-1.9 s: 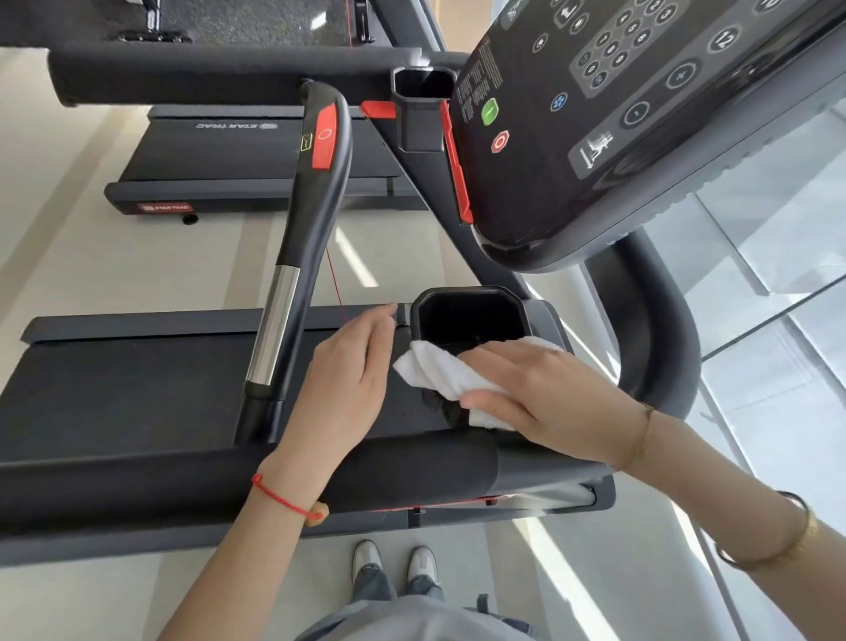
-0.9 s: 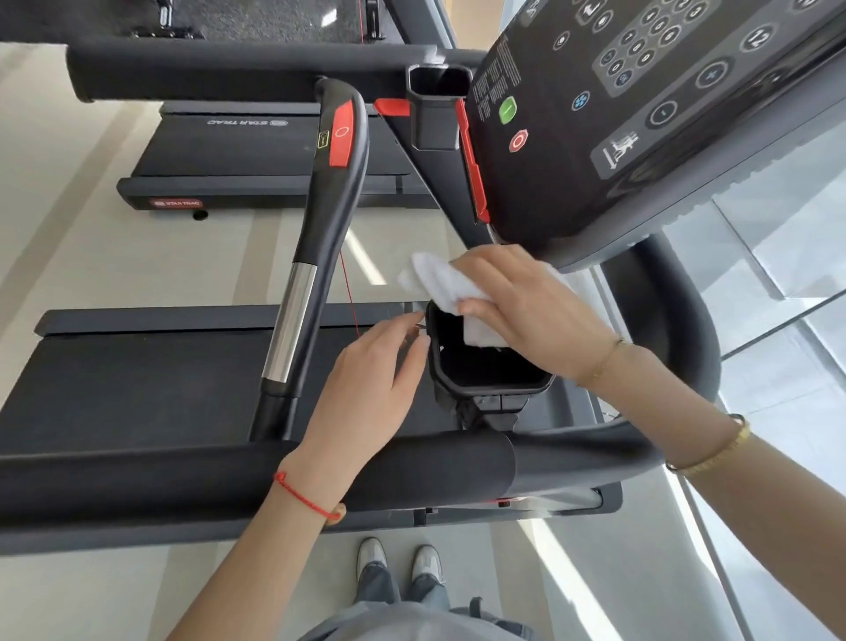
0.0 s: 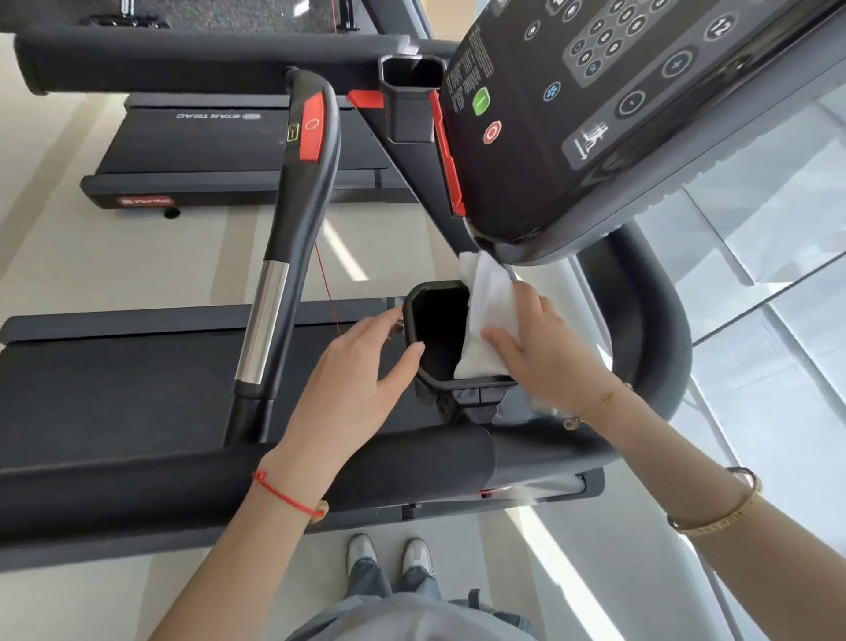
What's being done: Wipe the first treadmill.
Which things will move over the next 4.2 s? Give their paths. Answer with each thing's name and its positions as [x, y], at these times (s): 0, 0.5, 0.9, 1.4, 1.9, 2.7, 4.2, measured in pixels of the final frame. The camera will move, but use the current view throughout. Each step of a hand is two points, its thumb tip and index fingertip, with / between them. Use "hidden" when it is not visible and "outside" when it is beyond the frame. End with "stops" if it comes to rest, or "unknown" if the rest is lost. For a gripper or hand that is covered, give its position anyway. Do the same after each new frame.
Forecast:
white cleaning cloth: [492, 324] [512, 366] [471, 391] [460, 385] [466, 385] [472, 312] [509, 328]
left hand: [418, 343]/[411, 299] [392, 332]/[398, 301] [384, 331]/[393, 304] [392, 332]/[400, 302] [398, 342]/[404, 302] [423, 335]/[412, 302] [422, 335]/[419, 306]
right hand: [489, 327]/[508, 291] [521, 350]/[497, 316] [469, 402]/[468, 374] [454, 399]/[462, 379] [460, 399]/[459, 376] [472, 303]/[458, 270] [503, 328]/[519, 311]

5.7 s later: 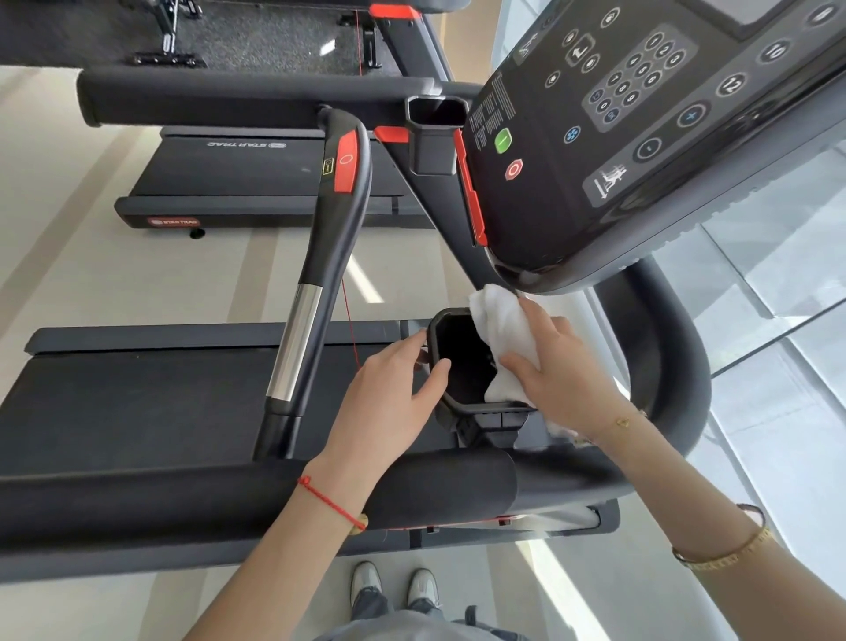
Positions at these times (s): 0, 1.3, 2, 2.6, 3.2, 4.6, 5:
white cleaning cloth: [509, 344] [507, 413] [498, 410] [478, 336] [484, 340] [492, 459] [434, 477]
left hand: [446, 358]/[449, 331] [419, 377]/[435, 340] [410, 379]/[427, 341] [447, 360]/[431, 333] [446, 360]/[441, 331] [359, 447]/[364, 406] [251, 478]/[264, 452]
right hand: [504, 351]/[516, 298] [505, 410]/[482, 378] [472, 413]/[484, 407] [458, 336]/[452, 307] [480, 342]/[479, 300] [469, 467]/[448, 426] [395, 498]/[392, 442]

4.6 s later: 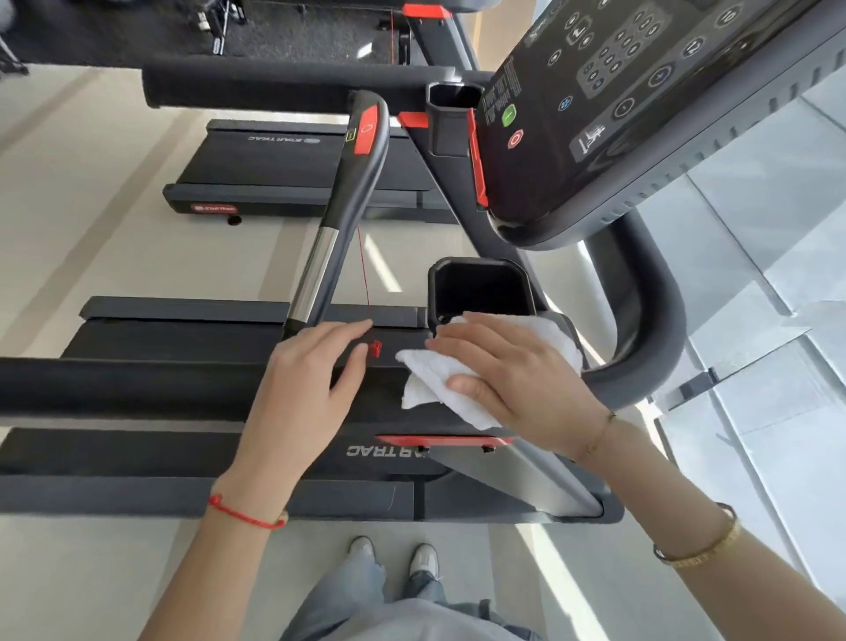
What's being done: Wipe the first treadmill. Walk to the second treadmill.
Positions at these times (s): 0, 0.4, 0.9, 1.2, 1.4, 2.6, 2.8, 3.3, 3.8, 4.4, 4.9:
white cleaning cloth: [473, 369] [422, 376] [196, 373] [57, 364] outside outside outside outside outside outside outside
left hand: [361, 350]/[368, 322] [272, 369]/[284, 355] [57, 368]/[76, 356] outside outside outside outside outside outside outside outside
right hand: [451, 368]/[438, 344] [387, 385]/[389, 352] [133, 383]/[165, 355] outside/[31, 347] outside outside outside outside outside outside outside

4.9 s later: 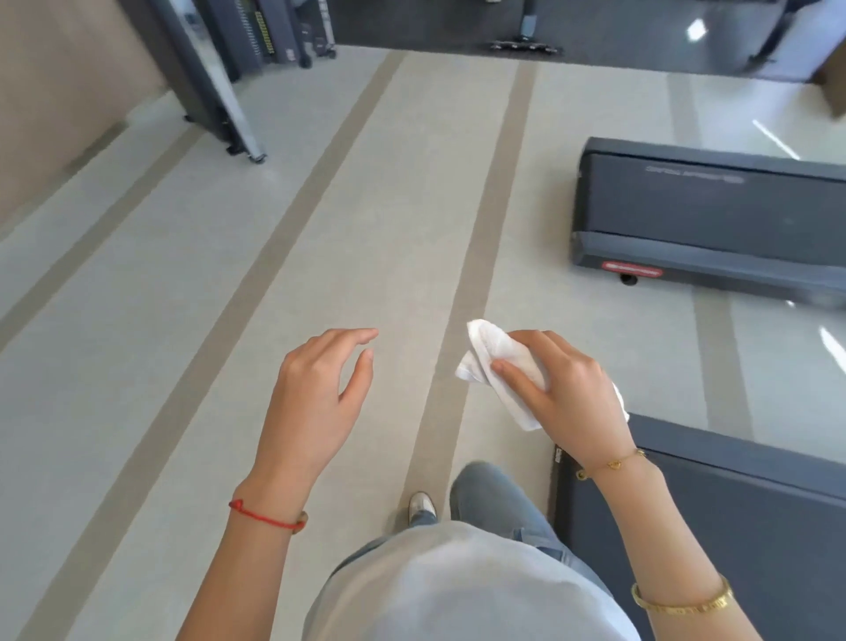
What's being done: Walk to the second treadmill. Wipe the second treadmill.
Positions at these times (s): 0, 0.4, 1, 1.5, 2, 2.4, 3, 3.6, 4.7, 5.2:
white cleaning cloth: [518, 374] [574, 268] [720, 130] [844, 91] outside outside outside outside outside outside
left hand: [363, 355]/[374, 338] [466, 212]/[474, 210] [649, 78]/[656, 82] [800, 29]/[809, 36] outside outside outside outside outside outside
right hand: [501, 364]/[507, 346] [560, 255]/[567, 250] [712, 118]/[719, 120] [839, 77]/[843, 90] outside outside outside outside outside outside

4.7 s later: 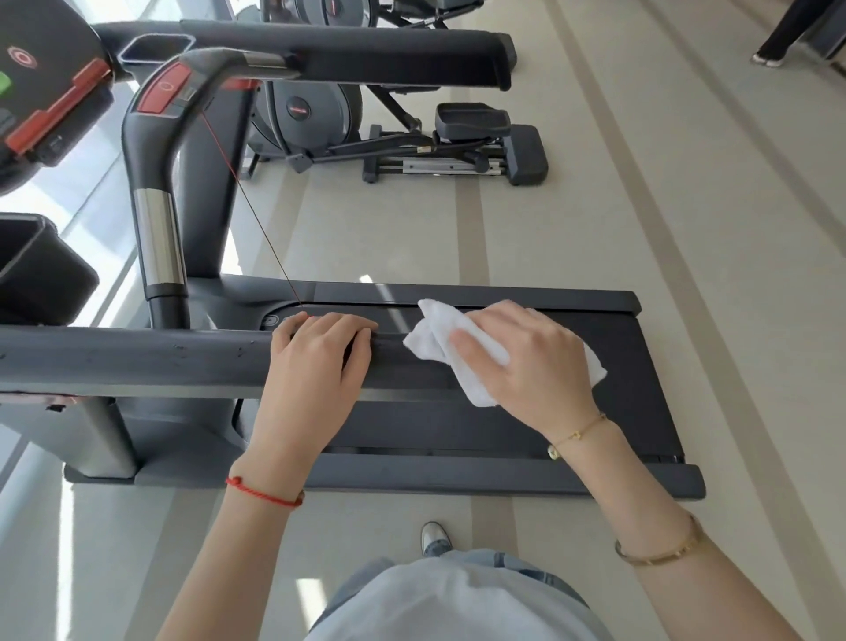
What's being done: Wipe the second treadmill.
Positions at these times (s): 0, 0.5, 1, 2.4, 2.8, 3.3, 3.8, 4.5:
white cleaning cloth: [486, 352] [568, 356] [536, 348] [288, 350] [210, 345] outside outside outside
left hand: [357, 330]/[369, 333] [446, 336]/[453, 336] [430, 338]/[435, 334] [147, 341]/[169, 326] [63, 339]/[83, 317] outside outside outside
right hand: [464, 325]/[467, 332] [562, 311]/[537, 309] [535, 328]/[525, 335] [248, 323]/[283, 333] [166, 319]/[184, 297] outside outside outside

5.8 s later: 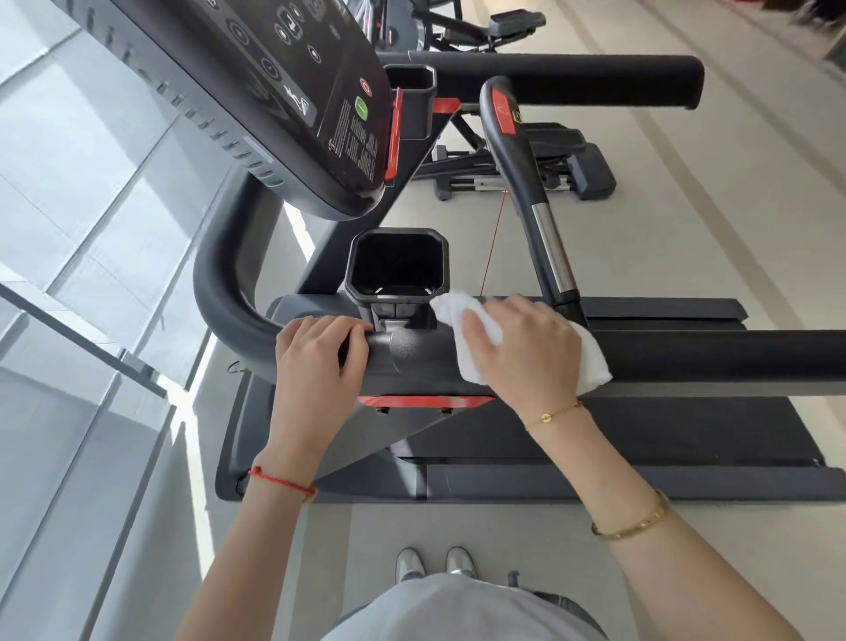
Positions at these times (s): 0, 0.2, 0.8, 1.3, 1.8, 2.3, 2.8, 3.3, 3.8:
white cleaning cloth: [509, 344] [447, 345] [512, 347] [549, 344] [586, 349] [706, 346] [779, 348] [784, 348] [834, 350]
left hand: [351, 328]/[367, 336] [349, 330]/[363, 348] [351, 329]/[368, 336] [406, 332]/[417, 315] [457, 337]/[466, 330] [606, 331]/[604, 333] [696, 334]/[686, 342] [697, 336]/[682, 338] [764, 335]/[750, 340]
right hand: [478, 306]/[495, 334] [413, 324]/[429, 328] [482, 323]/[493, 328] [514, 318]/[524, 326] [563, 323]/[569, 324] [690, 317]/[686, 329] [754, 325]/[756, 339] [759, 325]/[762, 344] [814, 325]/[802, 334]

